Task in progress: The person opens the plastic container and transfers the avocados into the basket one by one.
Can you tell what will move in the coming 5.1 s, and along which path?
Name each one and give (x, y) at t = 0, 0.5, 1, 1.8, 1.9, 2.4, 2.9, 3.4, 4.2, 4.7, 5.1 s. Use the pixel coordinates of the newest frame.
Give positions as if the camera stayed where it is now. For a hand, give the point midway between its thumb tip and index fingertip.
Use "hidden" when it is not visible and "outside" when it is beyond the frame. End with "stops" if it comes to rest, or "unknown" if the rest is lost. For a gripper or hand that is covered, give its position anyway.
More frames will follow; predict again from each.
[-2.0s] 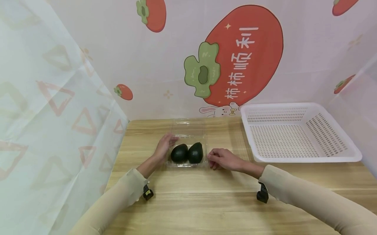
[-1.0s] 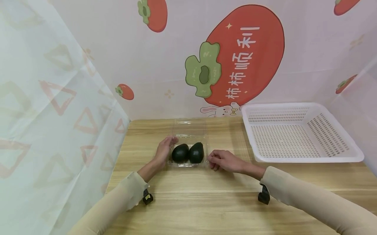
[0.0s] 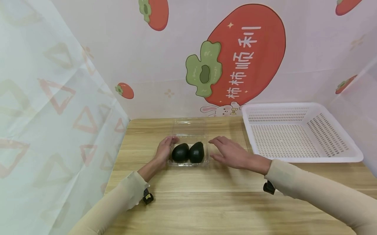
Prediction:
right hand: (211, 149) (208, 149) (205, 150) (198, 155) (197, 155) (195, 156) (194, 157) (193, 158) (193, 156) stops

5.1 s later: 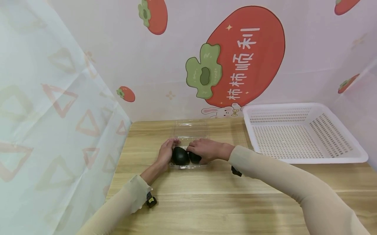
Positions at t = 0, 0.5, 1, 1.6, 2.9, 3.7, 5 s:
dark green avocado: (195, 156) (194, 156) (194, 156) (194, 156) (192, 151) (195, 150) (210, 135)
right hand: (192, 158) (191, 158) (191, 159) (193, 158) (189, 155) (193, 154) (208, 139)

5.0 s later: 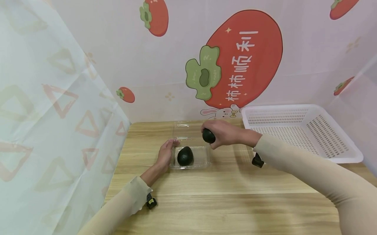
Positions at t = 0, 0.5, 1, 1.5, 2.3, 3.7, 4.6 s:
dark green avocado: (209, 136) (217, 130) (226, 125) (234, 121) (244, 114) (253, 111) (254, 115)
right hand: (207, 140) (215, 135) (224, 130) (231, 125) (242, 118) (250, 114) (252, 119)

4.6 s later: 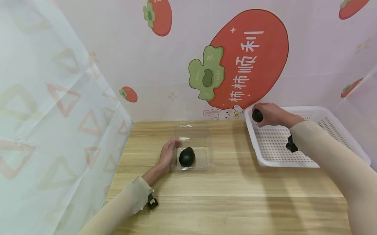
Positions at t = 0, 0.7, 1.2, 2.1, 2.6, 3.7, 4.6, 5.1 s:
dark green avocado: (258, 116) (259, 120) (261, 125) (270, 129) (272, 132) (273, 133) (274, 134) (278, 135)
right hand: (256, 120) (257, 125) (259, 129) (268, 135) (271, 137) (271, 138) (267, 137) (268, 134)

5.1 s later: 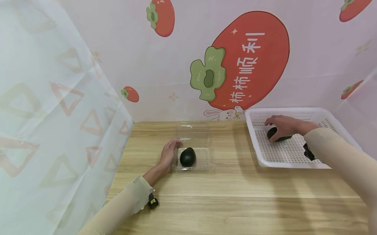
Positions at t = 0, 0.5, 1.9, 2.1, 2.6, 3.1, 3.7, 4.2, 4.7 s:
right hand: (268, 135) (271, 132) (268, 128) (265, 127) (262, 127) (258, 127) (252, 130) (245, 135) (239, 141)

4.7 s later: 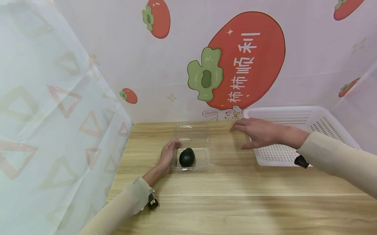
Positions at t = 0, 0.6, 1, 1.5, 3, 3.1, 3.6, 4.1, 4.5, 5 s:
right hand: (237, 141) (229, 147) (223, 149) (216, 151) (200, 154) (199, 155) (194, 157) (190, 160) (187, 161) (187, 161)

